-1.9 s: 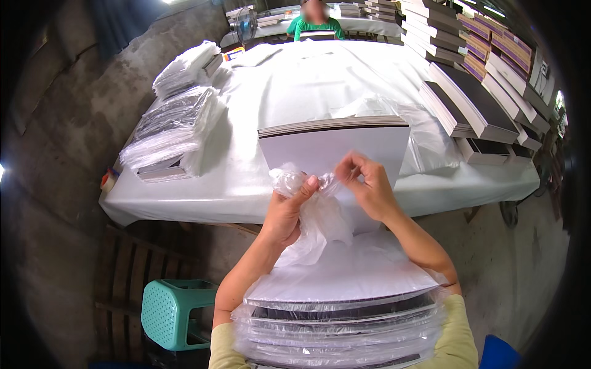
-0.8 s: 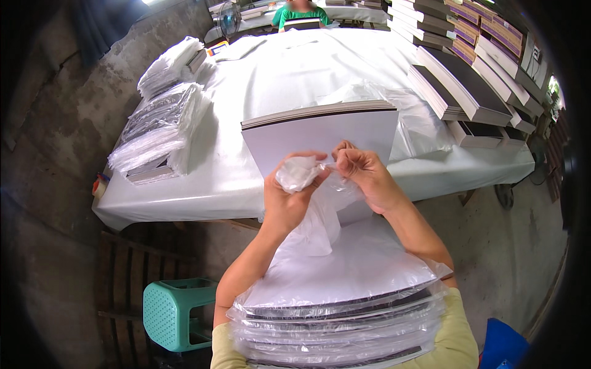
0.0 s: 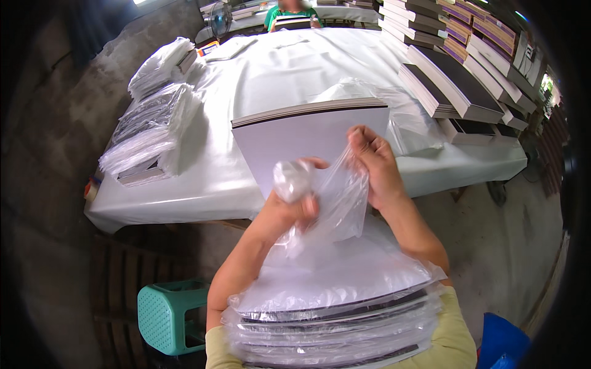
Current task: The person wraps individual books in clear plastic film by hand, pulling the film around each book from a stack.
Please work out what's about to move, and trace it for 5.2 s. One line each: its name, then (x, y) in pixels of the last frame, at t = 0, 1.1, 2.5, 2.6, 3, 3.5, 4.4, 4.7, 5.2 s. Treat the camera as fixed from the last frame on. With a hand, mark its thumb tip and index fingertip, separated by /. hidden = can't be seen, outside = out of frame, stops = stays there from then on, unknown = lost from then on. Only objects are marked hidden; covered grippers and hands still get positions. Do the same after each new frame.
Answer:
bunch of clear plastic bags: (319, 198) (255, 212) (240, 172) (237, 174) (242, 217) (242, 236) (282, 198) (285, 197) (286, 194)
thin black and white board: (309, 152) (309, 152) (309, 173) (307, 176) (310, 209) (334, 238) (343, 271) stops
left hand: (320, 204)/(322, 179) (245, 232)/(260, 217) (229, 162)/(226, 147) (227, 163)/(224, 147) (235, 213)/(245, 194) (274, 227)/(275, 224) (295, 180)/(291, 167) (299, 178)/(295, 165) (289, 175)/(292, 166)
right hand: (352, 135)/(348, 139) (370, 276)/(341, 266) (399, 138)/(400, 124) (401, 140)/(401, 129) (419, 175)/(415, 156) (368, 215)/(369, 212) (311, 159)/(315, 159) (308, 155)/(311, 156) (319, 160)/(331, 108)

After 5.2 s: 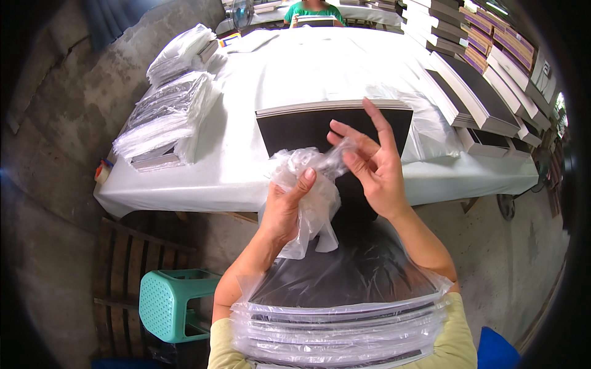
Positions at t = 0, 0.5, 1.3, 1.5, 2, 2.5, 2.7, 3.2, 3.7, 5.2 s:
bunch of clear plastic bags: (309, 189) (276, 209) (335, 223) (288, 198) (359, 195) (324, 177) (309, 183) (298, 182) (276, 210) (311, 197)
thin black and white board: (331, 148) (331, 148) (331, 148) (331, 148) (331, 148) (331, 148) (331, 148) (344, 158) (345, 211) (349, 268)
left hand: (314, 170)/(316, 162) (202, 174)/(209, 188) (277, 249)/(288, 228) (243, 193)/(256, 163) (296, 176)/(294, 163) (264, 175)/(263, 166) (236, 178)/(229, 165) (250, 167)/(246, 146) (273, 198)/(279, 186) (319, 178)/(311, 165)
right hand: (346, 157)/(361, 107) (384, 138)/(379, 130) (432, 128)/(425, 139) (415, 173)/(378, 189) (449, 165)/(416, 168) (411, 177)/(406, 173) (390, 171)/(390, 161) (409, 142)/(419, 117) (443, 201)/(432, 174) (345, 160)/(333, 131)

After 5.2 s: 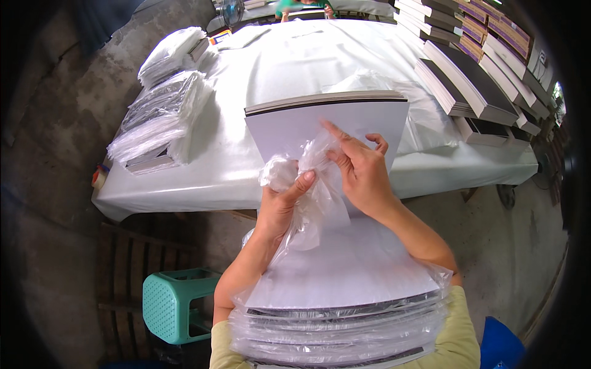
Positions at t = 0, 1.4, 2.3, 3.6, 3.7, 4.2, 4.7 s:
bunch of clear plastic bags: (305, 194) (325, 190) (326, 217) (276, 182) (269, 174) (257, 194) (263, 214)
thin black and white board: (325, 143) (325, 143) (325, 143) (325, 143) (327, 153) (340, 183) (342, 222)
left hand: (312, 173)/(305, 160) (338, 165)/(338, 162) (221, 259)/(258, 219) (259, 183)/(247, 149) (250, 153)/(236, 122) (237, 180)/(234, 171) (282, 216)/(285, 206)
right hand: (338, 154)/(325, 125) (369, 141)/(366, 164) (441, 119)/(432, 138) (408, 163)/(407, 135) (408, 150)/(403, 122) (429, 149)/(429, 138) (402, 205)/(399, 199)

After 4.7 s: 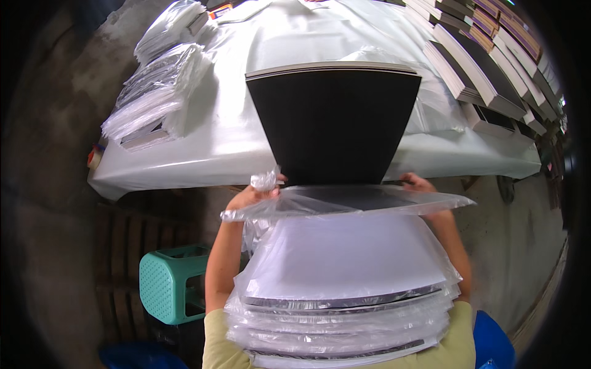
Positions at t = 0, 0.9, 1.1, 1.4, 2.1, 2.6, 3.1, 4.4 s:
bunch of clear plastic bags: (261, 189) (282, 169) (304, 154) (306, 155) (264, 152) (325, 154) (325, 186) (289, 170)
thin black and white board: (344, 200) (354, 241) stops
left hand: (281, 191)/(284, 182) (245, 144)/(264, 91) (312, 140)/(305, 122) (323, 149)/(315, 132) (257, 129)/(233, 112) (359, 131)/(352, 121) (310, 227)/(334, 179) (188, 171)/(223, 115)
right hand: (406, 186)/(402, 180) (303, 178)/(304, 127) (323, 129)/(326, 128) (339, 117)/(337, 123) (380, 110)/(374, 105) (368, 109)/(367, 121) (425, 85)/(414, 97) (409, 200)/(385, 193)

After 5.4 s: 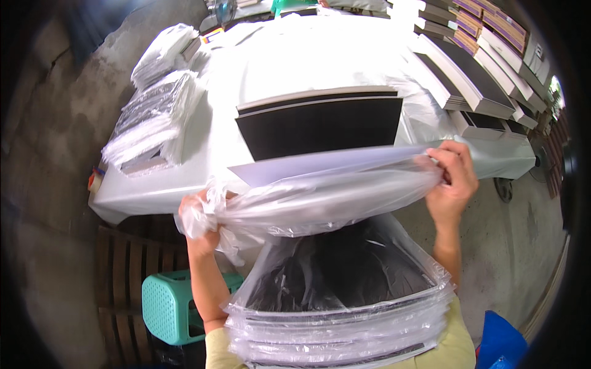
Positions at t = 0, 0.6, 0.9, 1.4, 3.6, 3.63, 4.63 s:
bunch of clear plastic bags: (235, 212) (270, 207) (274, 210) (234, 218) (316, 189) (317, 189) (338, 204)
thin black and white board: (328, 175) (341, 212) (338, 244) (343, 258) stops
left hand: (224, 206)/(221, 189) (286, 215)/(283, 194) (284, 215)/(284, 205) (212, 176)/(250, 154) (349, 185)/(342, 171) (346, 183)/(339, 175) (266, 252)/(286, 224)
right hand: (423, 158)/(433, 147) (396, 197)/(392, 187) (373, 206)/(376, 204) (369, 193)/(360, 173) (354, 176)/(365, 174) (354, 178)/(368, 175) (464, 122)/(455, 137)

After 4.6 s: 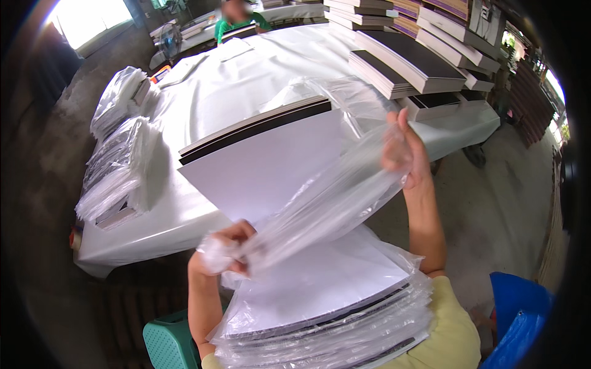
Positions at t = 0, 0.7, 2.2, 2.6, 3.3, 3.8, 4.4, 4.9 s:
bunch of clear plastic bags: (286, 226) (299, 207) (245, 227) (230, 242) (205, 238) (239, 224) (233, 217) (222, 235)
thin black and white board: (268, 171) (268, 171) (287, 208) (286, 230) (309, 276) stops
left hand: (236, 283)/(248, 253) (259, 223)/(255, 203) (192, 235)/(196, 221) (242, 231)/(243, 223) (187, 200)/(213, 147) (228, 191)/(229, 187) (208, 192)/(220, 182) (260, 227)/(216, 191)
right hand: (401, 110)/(394, 128) (379, 147)/(338, 146) (360, 184)/(347, 158) (353, 215)/(344, 207) (284, 226)/(270, 186) (261, 174)/(293, 175) (272, 155)/(275, 159) (274, 176)/(273, 169)

